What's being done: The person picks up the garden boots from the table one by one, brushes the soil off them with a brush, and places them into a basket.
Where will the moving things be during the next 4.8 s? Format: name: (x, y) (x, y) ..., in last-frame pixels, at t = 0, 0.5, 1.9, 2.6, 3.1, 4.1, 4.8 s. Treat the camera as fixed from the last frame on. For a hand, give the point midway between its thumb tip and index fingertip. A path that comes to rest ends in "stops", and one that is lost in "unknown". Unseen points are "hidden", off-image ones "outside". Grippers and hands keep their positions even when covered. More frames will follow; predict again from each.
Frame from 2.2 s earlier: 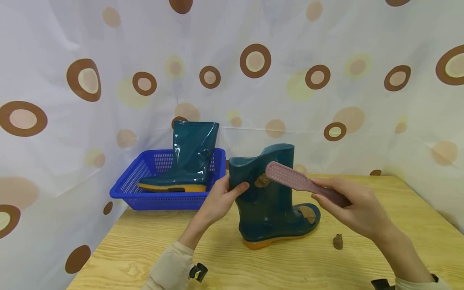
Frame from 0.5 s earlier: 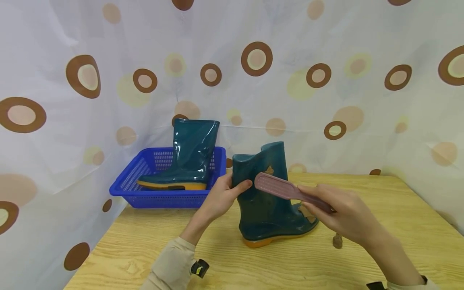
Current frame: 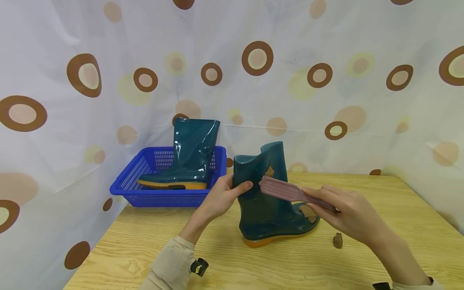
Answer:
pink scrubbing brush: (297, 194) (309, 195) (308, 196) (298, 194) (307, 195) (307, 189) (314, 194)
brown soil clump: (268, 175) (268, 175) (269, 178) (269, 173) (270, 177) hidden (276, 180)
right hand: (309, 199) (320, 201) (315, 201) (310, 199) (318, 200) (319, 197) (324, 199)

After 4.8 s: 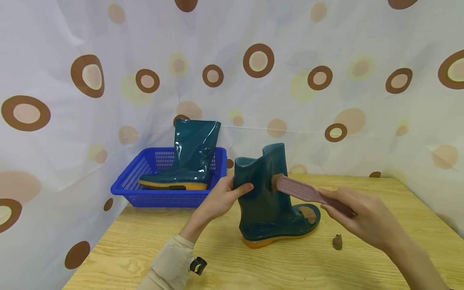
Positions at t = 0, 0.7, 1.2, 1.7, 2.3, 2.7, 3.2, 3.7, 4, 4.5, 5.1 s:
pink scrubbing brush: (314, 195) (321, 200) (321, 214) (322, 225) (328, 211) (327, 207) (321, 207) (326, 213) (332, 214) (337, 216) (318, 207)
brown soil clump: (276, 181) (281, 193) (280, 213) (281, 231) (282, 283) stops
right hand: (324, 200) (328, 206) (330, 218) (331, 225) (336, 215) (333, 211) (327, 210) (333, 217) (337, 218) (344, 218) (322, 209)

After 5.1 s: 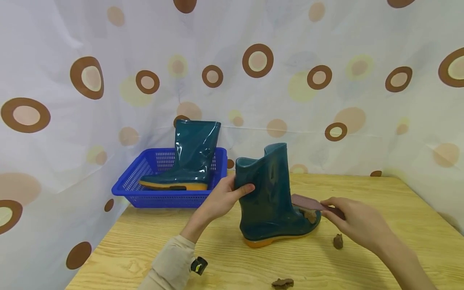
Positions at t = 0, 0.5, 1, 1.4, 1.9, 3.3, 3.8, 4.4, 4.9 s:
pink scrubbing brush: (318, 206) (322, 209) (334, 213) (334, 207) (321, 210) (340, 215) (325, 213) (334, 218) (342, 220)
right hand: (323, 208) (328, 214) (339, 217) (338, 211) (325, 214) (346, 215) (330, 215) (339, 222) (347, 222)

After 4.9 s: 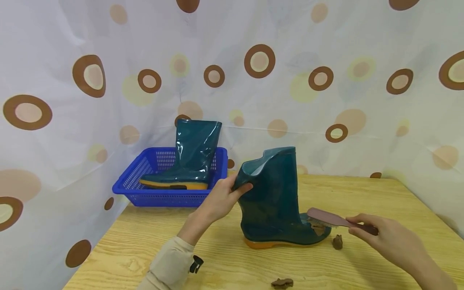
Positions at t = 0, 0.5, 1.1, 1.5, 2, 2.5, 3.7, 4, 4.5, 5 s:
pink scrubbing brush: (341, 222) (348, 223) (348, 226) (350, 232) (358, 233) (349, 233) (352, 234) (353, 236) (360, 236) (357, 234)
right hand: (347, 223) (352, 223) (355, 226) (355, 231) (363, 232) (356, 231) (357, 234) (357, 235) (366, 236) (362, 233)

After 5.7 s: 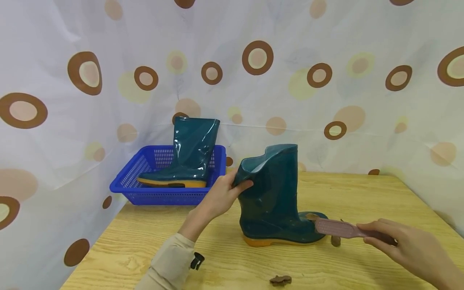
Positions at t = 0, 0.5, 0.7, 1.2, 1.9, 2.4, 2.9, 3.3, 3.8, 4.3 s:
pink scrubbing brush: (355, 231) (361, 231) (359, 228) (354, 229) (361, 223) (352, 225) (352, 218) (349, 212) (344, 224) (338, 213)
brown soil clump: (313, 218) (315, 219) (313, 218) (312, 216) (313, 215) (310, 215) (312, 214) (313, 211) (320, 209) (309, 208)
right hand: (361, 231) (366, 230) (365, 228) (360, 229) (366, 224) (358, 224) (356, 218) (353, 212) (350, 222) (343, 215)

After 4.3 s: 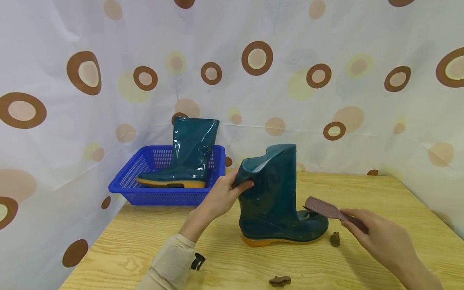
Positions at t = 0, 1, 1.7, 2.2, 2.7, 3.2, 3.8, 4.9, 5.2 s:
pink scrubbing brush: (337, 213) (344, 213) (343, 218) (337, 220) (343, 222) (333, 214) (357, 206) (343, 218) (331, 221)
right hand: (343, 215) (347, 216) (344, 220) (340, 222) (346, 222) (337, 216) (362, 209) (346, 220) (335, 222)

